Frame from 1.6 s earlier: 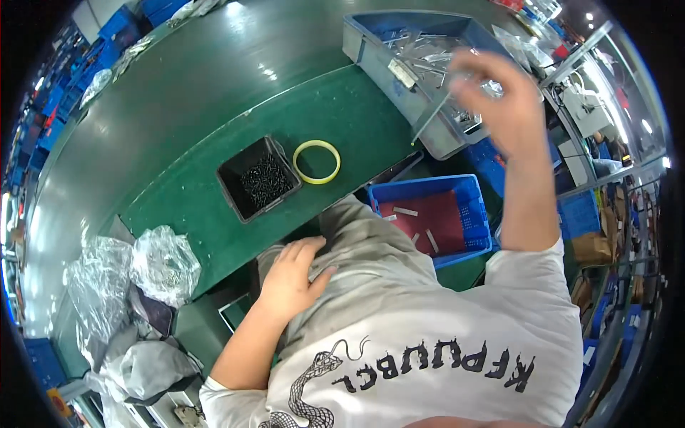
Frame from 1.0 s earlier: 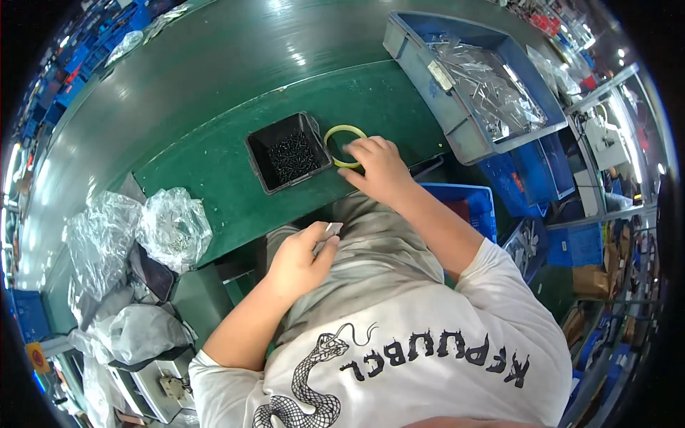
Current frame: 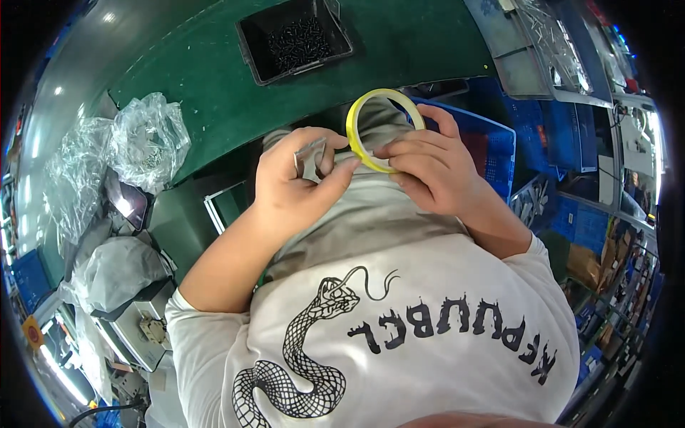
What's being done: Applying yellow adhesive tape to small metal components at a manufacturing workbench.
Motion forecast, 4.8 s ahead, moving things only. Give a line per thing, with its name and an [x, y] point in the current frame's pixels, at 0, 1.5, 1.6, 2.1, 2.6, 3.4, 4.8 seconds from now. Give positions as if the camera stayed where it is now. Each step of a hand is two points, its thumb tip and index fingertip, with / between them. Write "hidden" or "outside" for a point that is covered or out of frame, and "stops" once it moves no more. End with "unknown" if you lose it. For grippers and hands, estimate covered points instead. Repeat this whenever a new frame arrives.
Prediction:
yellow tape roll: [385, 131] [390, 137] [390, 139] [388, 139] [388, 138] [382, 143] [397, 153]
flat metal strip: [309, 153] [315, 160] [318, 159] [331, 161] [323, 159] [334, 162] [341, 160]
left hand: [350, 162]/[341, 142] [343, 164]/[338, 150] [340, 163]/[339, 152] [343, 167]/[343, 155] [342, 160]/[338, 147] [339, 166]/[339, 154] [352, 165]/[346, 166]
right hand: [394, 169]/[397, 161] [393, 182]/[392, 171] [394, 181]/[392, 174] [390, 184]/[390, 176] [388, 183]/[389, 171] [384, 186]/[389, 176] [375, 158]/[377, 154]

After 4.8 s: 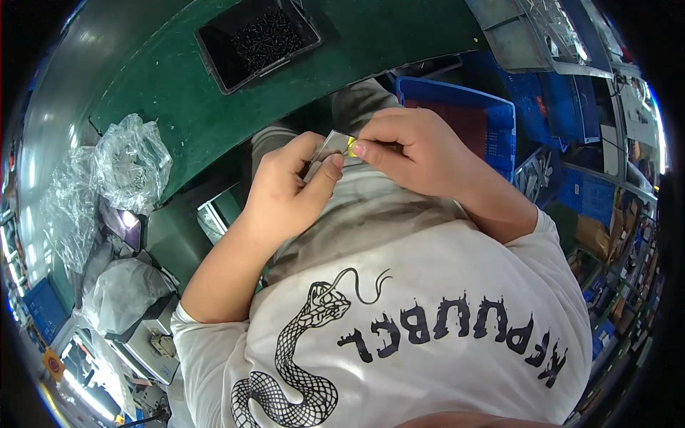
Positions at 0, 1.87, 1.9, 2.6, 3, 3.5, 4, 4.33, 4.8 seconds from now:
yellow tape roll: [383, 144] [361, 121] [362, 121] [373, 117] [372, 116] [369, 117] [368, 117] [373, 117] [376, 114]
flat metal strip: [325, 156] [311, 142] [311, 142] [306, 165] [308, 164] [306, 160] [307, 137] [304, 147] [306, 156]
left hand: [337, 161]/[331, 162] [322, 141]/[314, 110] [322, 141]/[315, 110] [308, 125]/[317, 115] [317, 131]/[314, 115] [322, 136]/[310, 110] [319, 140]/[310, 120] [305, 127]/[310, 116] [301, 127]/[309, 115]
right hand: [360, 151]/[363, 147] [367, 153]/[339, 130] [367, 153]/[339, 129] [375, 143]/[347, 120] [372, 146]/[346, 121] [371, 142]/[344, 117] [369, 146]/[344, 122] [372, 142]/[351, 117] [376, 138]/[348, 112]

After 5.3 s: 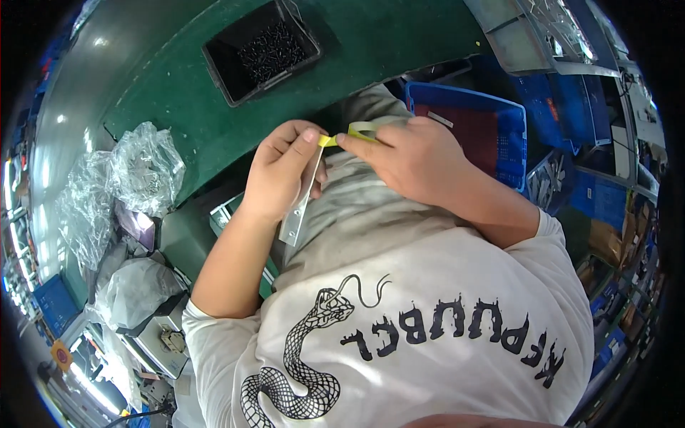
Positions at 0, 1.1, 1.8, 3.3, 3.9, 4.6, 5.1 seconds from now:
yellow tape roll: [369, 132] [356, 14] [358, 29] [358, 29] [358, 29] [383, 46] [381, 33]
flat metal strip: [304, 193] [306, 81] [364, 150] hidden hidden hidden hidden
flat metal strip: hidden hidden hidden hidden [332, 116] [294, 98] [292, 112]
left hand: [309, 130]/[321, 136] [277, 23]/[274, 34] [298, 94]/[308, 90] [339, 146]/[335, 111] [327, 123]/[356, 122] [323, 112]/[324, 113] [330, 117]/[317, 118]
right hand: [375, 156]/[345, 137] [341, 42]/[319, 31] [366, 145]/[340, 171] [539, 26]/[536, 17] [360, 186]/[347, 187] [379, 75]/[396, 56] [371, 58]/[383, 52]

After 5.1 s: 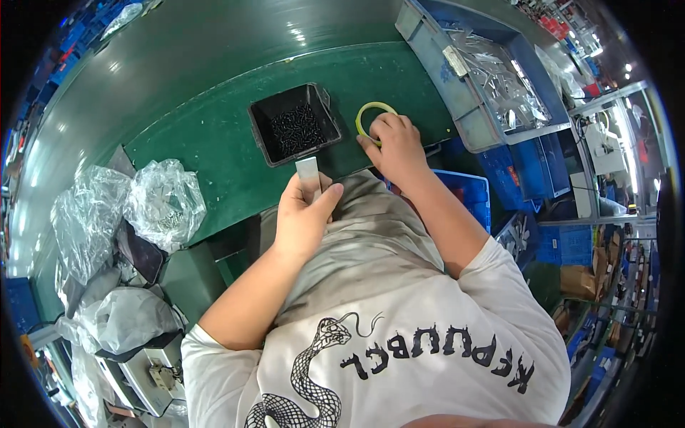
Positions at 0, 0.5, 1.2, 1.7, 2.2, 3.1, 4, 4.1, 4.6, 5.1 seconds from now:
yellow tape roll: [377, 123] [377, 172] [375, 176] [373, 175] [371, 177] [363, 184] [369, 186] [370, 186] [374, 186] [376, 187]
flat metal strip: [309, 180] [323, 204] [332, 199] [328, 203] [328, 212] [328, 221] [313, 222] [317, 224] [325, 232] [323, 231]
left hand: [339, 187]/[328, 188] [352, 206]/[346, 184] [350, 207]/[349, 194] [348, 206]/[345, 194] [339, 202]/[342, 190] [340, 216]/[336, 206] [353, 216]/[345, 203] [355, 217]/[346, 204] [352, 218]/[347, 204] [349, 212]/[350, 203]
right hand: [368, 143]/[377, 139] [372, 210]/[378, 203] [368, 216]/[377, 209] [370, 212]/[378, 207] [366, 216]/[375, 206] [358, 222]/[371, 215] [365, 225]/[374, 218] [366, 226]/[375, 219] [364, 230]/[381, 223] [362, 227]/[379, 223]

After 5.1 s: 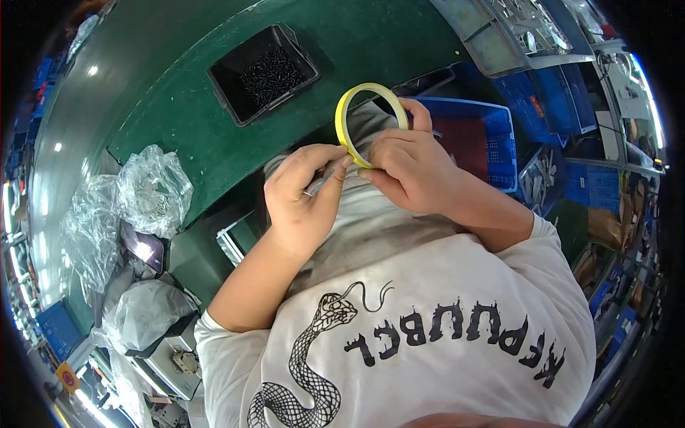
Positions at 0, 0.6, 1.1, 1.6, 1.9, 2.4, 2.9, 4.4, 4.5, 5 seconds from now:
yellow tape roll: [371, 126] [371, 124] [369, 122] [370, 121] [372, 123] [363, 129] [367, 122] [390, 143] stops
flat metal strip: [314, 188] [333, 184] [318, 179] [309, 187] [325, 192] [333, 182] [339, 173] [336, 152] stops
left hand: [343, 160]/[341, 150] [348, 169]/[346, 157] [342, 161]/[335, 146] [336, 160]/[330, 148] [332, 158]/[334, 143] [329, 162]/[328, 155] [347, 175]/[339, 160] [348, 151]/[344, 158] [348, 151]/[344, 160] [350, 158]/[332, 159]
right hand: [363, 176]/[381, 169] [361, 170]/[382, 168] [364, 170]/[377, 165] [366, 170]/[379, 165] [364, 173]/[384, 167] [360, 176]/[376, 168] [364, 150]/[363, 145] [367, 147]/[370, 143] stops

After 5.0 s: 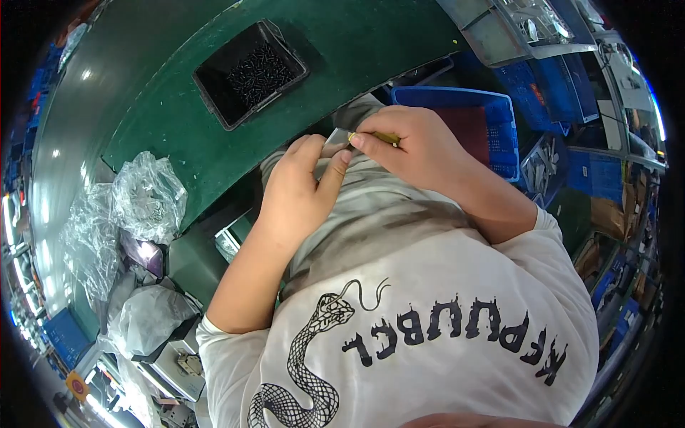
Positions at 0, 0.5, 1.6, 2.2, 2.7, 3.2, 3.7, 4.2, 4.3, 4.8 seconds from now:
yellow tape roll: [383, 138] [376, 137] hidden hidden hidden hidden [366, 118] [368, 115] [367, 106] [315, 29]
flat metal strip: [332, 148] [324, 147] [315, 156] [313, 155] [306, 170] [308, 167] [309, 168] [312, 182] [312, 176] [304, 99]
left hand: [345, 157]/[326, 159] [340, 153]/[323, 134] [317, 135]/[311, 117] [333, 152]/[309, 121] [323, 146]/[313, 117] [307, 133]/[317, 119] [308, 133]/[318, 122] [315, 136]/[315, 137] [310, 122]/[311, 127] [267, 46]/[268, 67]
right hand: [357, 143]/[361, 137] [355, 145]/[347, 113] [369, 143]/[339, 121] [370, 144]/[341, 125] [373, 145]/[341, 124] [376, 142]/[342, 122] [375, 140]/[341, 121] [372, 144]/[340, 133] [371, 134]/[340, 124] [323, 49]/[292, 45]

